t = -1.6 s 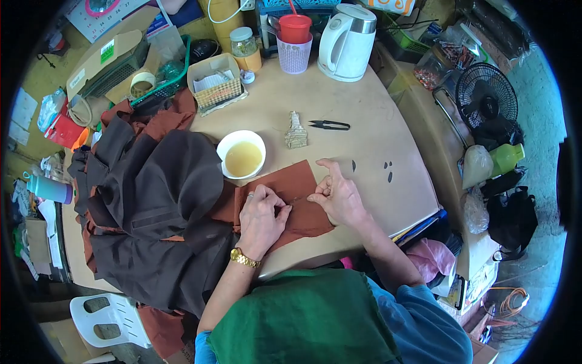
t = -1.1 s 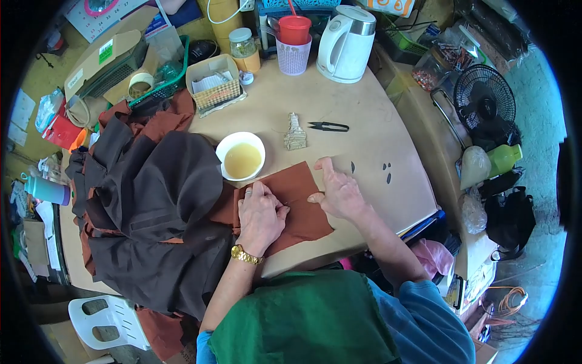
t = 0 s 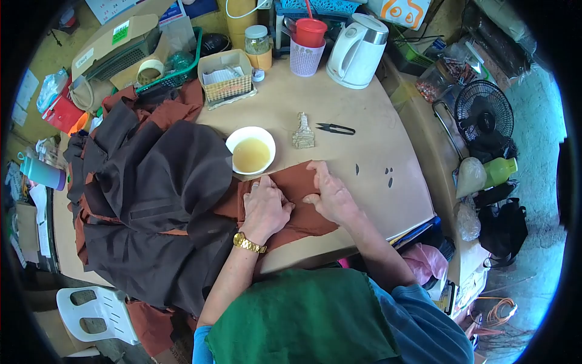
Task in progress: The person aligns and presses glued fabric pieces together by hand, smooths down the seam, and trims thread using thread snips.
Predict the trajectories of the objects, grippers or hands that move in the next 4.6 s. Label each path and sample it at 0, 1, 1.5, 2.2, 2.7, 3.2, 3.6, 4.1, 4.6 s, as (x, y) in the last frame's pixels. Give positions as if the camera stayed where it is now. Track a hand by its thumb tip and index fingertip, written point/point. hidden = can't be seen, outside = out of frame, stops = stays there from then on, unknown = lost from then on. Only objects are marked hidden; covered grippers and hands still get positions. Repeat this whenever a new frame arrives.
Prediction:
left hand: (289, 208)/(280, 206) (287, 208)/(278, 206) (245, 228)/(224, 214) (272, 213)/(262, 211) (267, 216)/(258, 215) (267, 215)/(258, 215) (268, 216)/(258, 216) (266, 214)/(256, 214) (237, 232)/(221, 219)
right hand: (306, 199)/(311, 167) (299, 203)/(307, 177) (295, 204)/(307, 176) (294, 205)/(306, 176) (291, 206)/(306, 175) (287, 206)/(304, 175) (319, 194)/(329, 173) (274, 213)/(279, 191) (274, 214)/(281, 188)

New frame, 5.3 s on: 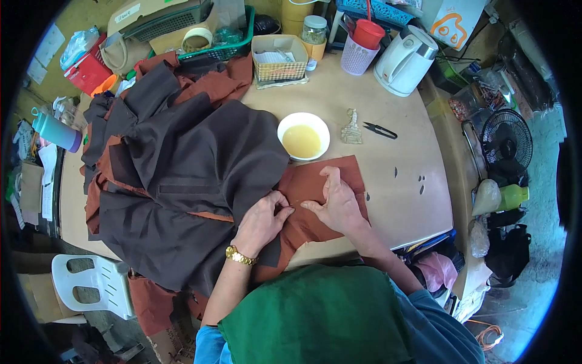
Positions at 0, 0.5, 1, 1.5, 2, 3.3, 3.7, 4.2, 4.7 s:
left hand: (291, 210)/(282, 205) (293, 214)/(291, 202) (293, 208)/(290, 205) (285, 214)/(277, 206) (291, 219)/(269, 199) (287, 214)/(266, 198) (296, 237)/(306, 216) (291, 239)/(296, 213) (285, 239)/(283, 211)

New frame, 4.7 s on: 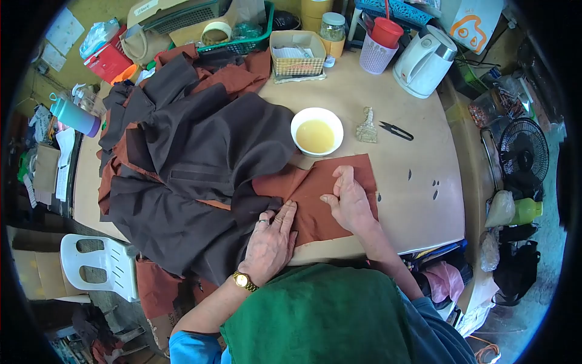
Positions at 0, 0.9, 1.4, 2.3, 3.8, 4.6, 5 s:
dark brown and rust garment: (242, 175) (248, 175) (247, 175) (252, 176) (255, 176) (254, 174) (251, 179)
left hand: (292, 234)/(291, 204) (321, 229)/(331, 208) (316, 236)/(325, 211) (336, 243)/(343, 210) (314, 254)/(310, 212) (308, 253)/(298, 207) (296, 238)/(299, 201)
right hand: (324, 200)/(336, 176) (343, 198)/(356, 179) (328, 202)/(347, 178) (349, 198)/(367, 177) (331, 227)/(329, 200) (370, 204)/(378, 176) (370, 194)/(377, 161)

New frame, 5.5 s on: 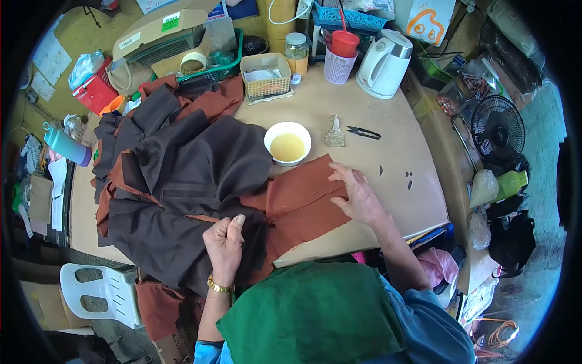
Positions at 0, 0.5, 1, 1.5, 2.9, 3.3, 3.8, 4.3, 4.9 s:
small beige striped rag: (335, 134) (335, 134) (335, 134) (335, 134) (314, 133) (319, 135) (326, 137) stops
left hand: (245, 217)/(232, 240) (276, 216)/(275, 229) (277, 219)/(262, 232) (275, 226)/(275, 224) (292, 220)/(293, 211) (299, 222)/(300, 212) (287, 223)/(289, 204) (278, 216)/(273, 210) (327, 245)/(336, 222)
right hand: (335, 199)/(335, 164) (342, 155)/(347, 132) (328, 174)/(330, 158) (312, 149)/(312, 112) (316, 139)/(315, 111) (318, 129)/(318, 105) (342, 202)/(340, 173) (340, 191)/(336, 167) (344, 187)/(337, 165)

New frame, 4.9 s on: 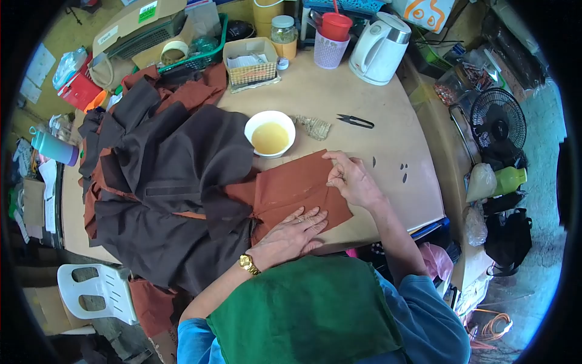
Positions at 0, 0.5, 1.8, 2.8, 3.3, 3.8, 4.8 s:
dark brown and rust garment: (216, 184) (215, 185) (206, 179) (209, 178) (208, 181) (208, 181) (200, 182)
left hand: (315, 243)/(325, 219) (265, 210)/(260, 207) (259, 237)/(250, 197) (254, 213)/(255, 209) (255, 215)/(255, 206) (255, 215)/(256, 206) (250, 227)/(249, 201)
right hand: (334, 180)/(326, 158) (333, 181)/(328, 161) (317, 217)/(310, 188) (321, 211)/(311, 186) (270, 165)/(276, 144) (282, 157)/(287, 144) (272, 232)/(255, 212)

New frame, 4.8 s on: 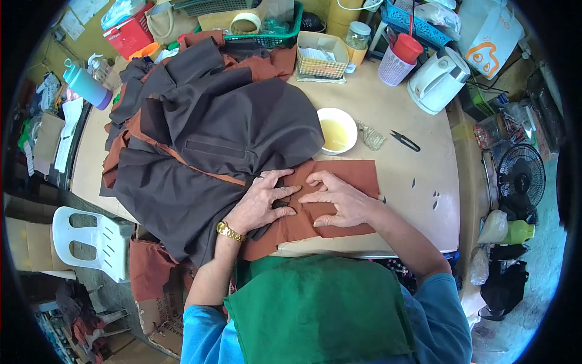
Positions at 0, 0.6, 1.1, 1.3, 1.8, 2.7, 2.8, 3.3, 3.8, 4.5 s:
right hand: (315, 226)/(303, 202) (313, 225)/(295, 200) (313, 223)/(298, 203) (318, 221)/(303, 202) (327, 223)/(323, 203) (337, 162)/(336, 139) (335, 155)/(337, 132) (346, 220)/(334, 188) (331, 225)/(310, 198) (334, 230)/(322, 199)

